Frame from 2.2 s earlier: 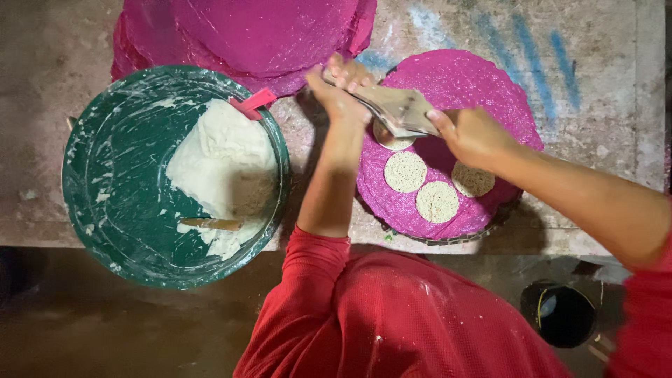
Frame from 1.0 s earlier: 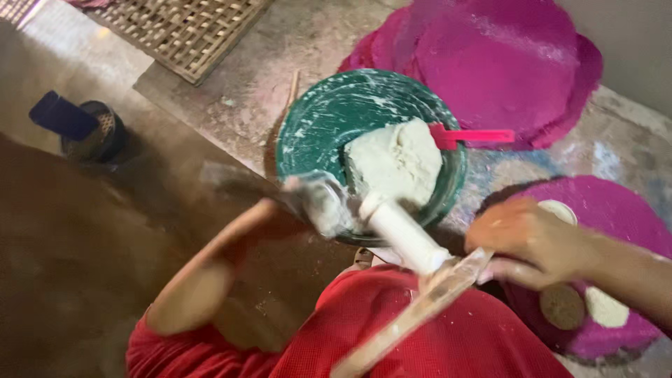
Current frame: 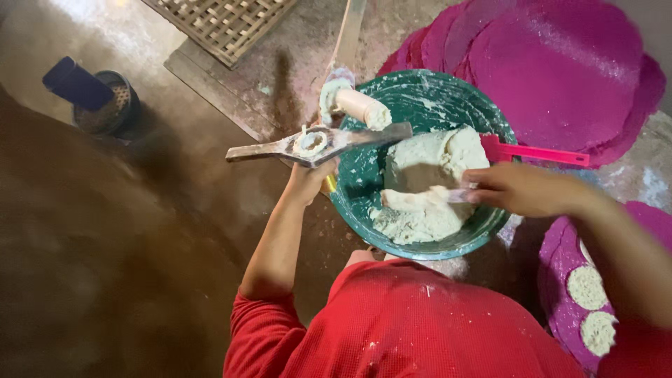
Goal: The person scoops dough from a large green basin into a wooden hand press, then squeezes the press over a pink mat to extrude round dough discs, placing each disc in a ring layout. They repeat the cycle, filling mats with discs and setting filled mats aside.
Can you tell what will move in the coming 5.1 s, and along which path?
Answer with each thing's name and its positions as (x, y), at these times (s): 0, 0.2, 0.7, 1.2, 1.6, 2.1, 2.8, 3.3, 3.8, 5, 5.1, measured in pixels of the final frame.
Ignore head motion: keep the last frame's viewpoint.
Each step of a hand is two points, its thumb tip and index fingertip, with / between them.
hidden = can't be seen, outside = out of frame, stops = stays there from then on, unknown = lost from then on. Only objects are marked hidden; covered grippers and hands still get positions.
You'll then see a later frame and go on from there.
wooden press base with brass cylinder: (315, 147) (324, 156) (351, 164) (386, 188) (374, 192) (373, 143) (401, 185) (393, 181) (372, 157) (393, 153) (361, 140)
wooden press plunger with white piston: (344, 97) (360, 101) (393, 112) (431, 132) (429, 151) (381, 92) (450, 147) (441, 137) (389, 100) (423, 87) (377, 63)
flat wooden dough spatula: (425, 197) (496, 158) (467, 151) (439, 186) (412, 200) (409, 182) (419, 192) (412, 189) (399, 167) (424, 156) (425, 150)
left hand: (335, 163)/(333, 151) (342, 174)/(347, 165) (367, 184)/(374, 163) (396, 178)/(392, 128) (396, 207)/(398, 191) (391, 152)/(379, 125) (431, 200)/(426, 158) (412, 194)/(416, 151) (385, 165)/(377, 139) (414, 177)/(409, 145) (387, 161)/(385, 142)
right hand: (474, 199)/(474, 198) (530, 180)/(509, 158) (490, 177)/(492, 155) (457, 195)/(450, 192) (452, 217)/(440, 203) (446, 204)/(438, 183) (447, 210)/(449, 204) (443, 207)/(441, 198) (429, 205)/(423, 183) (436, 173)/(431, 165) (435, 184)/(429, 168)

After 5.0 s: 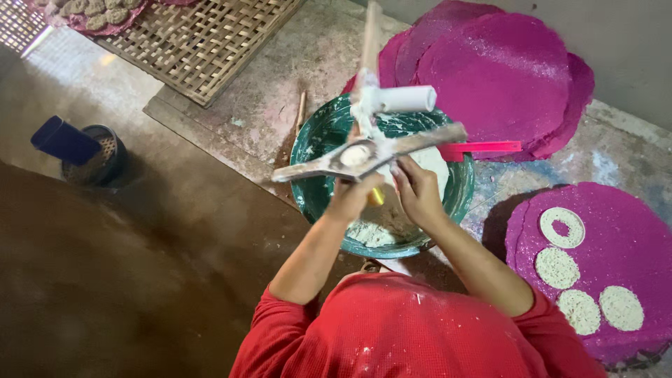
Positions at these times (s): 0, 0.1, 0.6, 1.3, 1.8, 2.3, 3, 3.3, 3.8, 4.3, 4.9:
wooden press base with brass cylinder: (357, 160) (327, 152) (416, 225) (597, 301) (643, 261) (614, 247) (629, 234) outside outside outside outside
wooden press plunger with white piston: (373, 100) (332, 85) (521, 203) (655, 301) outside (644, 231) outside outside outside outside outside
flat wooden dough spatula: (391, 163) (391, 158) (349, 229) stops
white plastic ring mold: (562, 227) (562, 227) (562, 227) (562, 227) (562, 227) (562, 227) (562, 227) (567, 245) (615, 233) (569, 233) (560, 265)
round dark woven tray: hidden hidden hidden (615, 296) (615, 296) (615, 296) (615, 296) (615, 296) (615, 296) (602, 299) (601, 292)
left hand: (378, 178)/(370, 151) (353, 167)/(349, 152) (437, 261)/(454, 221) (629, 321)/(643, 295) (616, 150)/(638, 164) (582, 149)/(589, 164) (542, 246)/(546, 209) (575, 262)/(574, 217) (628, 263)/(634, 202) (526, 241)/(529, 226) (524, 281)/(528, 276)
right hand: (399, 174)/(394, 167) (401, 184)/(394, 171) (528, 245)/(512, 148) outside outside/(666, 324) (662, 260)/(640, 298) outside/(636, 284) outside outside outside outside

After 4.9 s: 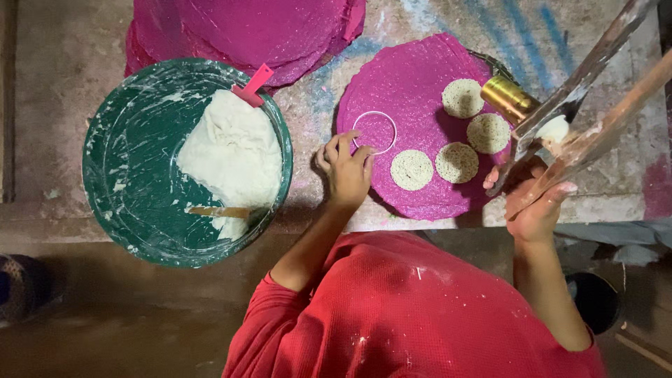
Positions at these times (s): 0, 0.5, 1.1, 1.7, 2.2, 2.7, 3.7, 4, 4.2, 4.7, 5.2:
wooden press base with brass cylinder: (530, 121) (497, 126) (509, 123) (393, 140) (402, 141) (387, 139) (435, 106) (516, 129) (552, 143) (587, 164) (377, 252)
wooden press plunger with white piston: (578, 149) (545, 144) (558, 139) (412, 110) (415, 113) (393, 114) (466, 101) (553, 127) (590, 149) (629, 171) (431, 265)
white plastic ring mold: (374, 132) (383, 142) (383, 142) (383, 142) (383, 142) (383, 142) (383, 142) (386, 143) (392, 141) (438, 114) (428, 95)
round pink mat with dough discs: (422, 128) (425, 125) (435, 112) stops
round dark woven tray: (430, 128) (431, 124) (446, 115) stops
left hand: (372, 159)/(373, 153) (366, 157)/(328, 136) (371, 171)/(334, 152) (304, 70)/(331, 80) (328, 79)/(343, 89) (311, 72)/(326, 83) (364, 143)/(363, 129) (377, 159)/(373, 120) (392, 169)/(375, 104) (441, 140)/(445, 59) (406, 264)/(437, 228)
right hand: (574, 193)/(527, 146) (551, 187)/(508, 143) (562, 179)/(508, 155) (441, 118)/(465, 160) (438, 123)/(466, 149) (422, 124)/(433, 143) (500, 136)/(476, 157) (560, 176)/(516, 171) (594, 186)/(551, 170) (618, 208)/(574, 188) (459, 255)/(461, 196)

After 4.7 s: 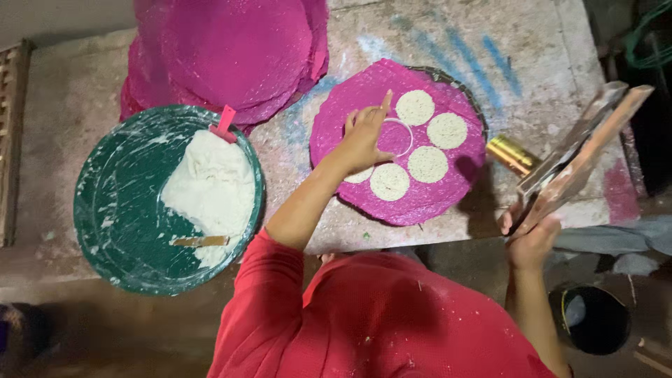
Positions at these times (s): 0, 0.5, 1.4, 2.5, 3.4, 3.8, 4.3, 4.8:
wooden press base with brass cylinder: (530, 173) (317, 264) (126, 238) (85, 259) (132, 232) (121, 230) (97, 228) (64, 224)
wooden press plunger with white piston: (567, 176) (362, 271) (95, 177) (45, 216) (140, 173) (125, 168) (95, 165) (21, 169)
flat wooden dough spatula: (201, 242) (201, 242) (201, 242) (203, 229) (122, 229) (93, 235) (90, 223) (134, 226)
white plastic ring mold: (393, 138) (390, 123) stops
left hand: (397, 161)/(388, 89) (344, 273)/(368, 237) (141, 250)/(154, 234) (105, 238)/(50, 238) (152, 228)/(146, 212) (145, 226)/(114, 199) (121, 218)/(89, 193) (79, 210)/(40, 195)
right hand: (562, 212)/(525, 197) (386, 260)/(383, 206) (104, 130)/(68, 130) (236, 219)/(225, 219) (151, 211)/(137, 210) (99, 229)/(93, 222) (99, 212)/(91, 209) (143, 231)/(129, 218)

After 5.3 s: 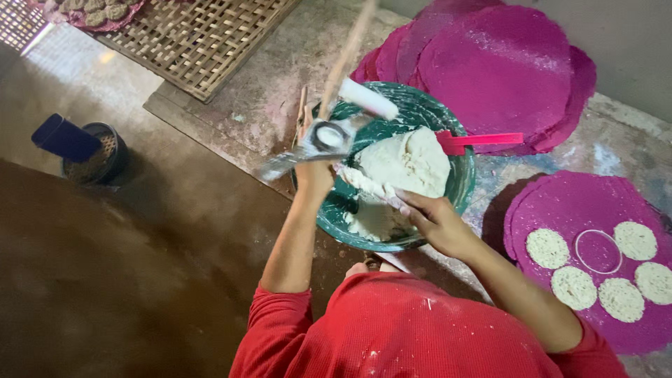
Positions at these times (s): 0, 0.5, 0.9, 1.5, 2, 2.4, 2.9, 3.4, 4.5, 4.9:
wooden press base with brass cylinder: (326, 142) (485, 250) (532, 300) outside (665, 307) (669, 296) (632, 267) (649, 255) outside outside
wooden press plunger with white piston: (341, 89) (645, 233) outside outside outside outside (671, 263) outside outside outside
flat wooden dough spatula: (370, 186) (364, 225) stops
white plastic ring mold: (598, 251) (598, 251) (598, 251) (623, 277) (608, 275) (608, 275) (608, 275) (608, 275) (608, 275) (614, 276)
left hand: (343, 138)/(326, 121) (501, 282)/(516, 254) (556, 329)/(561, 306) (640, 285)/outside (670, 244)/outside (653, 207)/outside (600, 179)/(611, 185) (636, 172)/(644, 176) (609, 230)/(593, 226) (603, 302)/(622, 249)
right hand: (407, 212)/(398, 192) outside/(632, 164) outside outside outside outside outside outside outside outside

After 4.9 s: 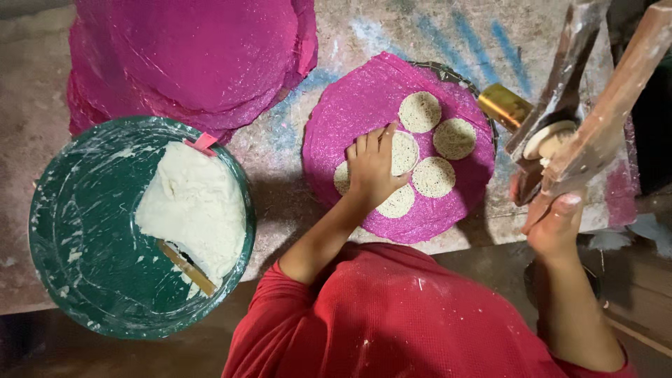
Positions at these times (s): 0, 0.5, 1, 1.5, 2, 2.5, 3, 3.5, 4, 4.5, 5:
wooden press base with brass cylinder: (530, 128) (543, 141) (481, 122) (356, 135) (361, 135) (343, 130) (360, 115) (371, 103) (434, 87) (490, 111) (324, 362)
wooden press plunger with white piston: (583, 152) (596, 163) (527, 135) (374, 104) (366, 111) (352, 107) (368, 94) (382, 84) (465, 81) (524, 105) outside
white plastic ring mold: (398, 152) (379, 129) (357, 135) (350, 137) (350, 137) (350, 137) (350, 137) (350, 137) (355, 135) (386, 87) (351, 162)
left hand: (409, 175)/(391, 122) (392, 157)/(364, 103) (362, 132)/(337, 99) (253, 70)/(284, 78) (272, 81)/(291, 94) (253, 68)/(275, 81) (268, 56)/(290, 65) (308, 96)/(333, 98) (372, 154)/(339, 102) (421, 131)/(419, 44) (344, 361)/(356, 339)
right hand: (577, 206)/(536, 175) (593, 213)/(553, 186) (533, 183)/(488, 174) (405, 107)/(424, 149) (391, 114)/(421, 139) (376, 111)/(397, 132) (396, 98)/(416, 121) (415, 94)/(426, 118) (485, 113)/(459, 138) (516, 164)/(504, 170) outside/(404, 312)

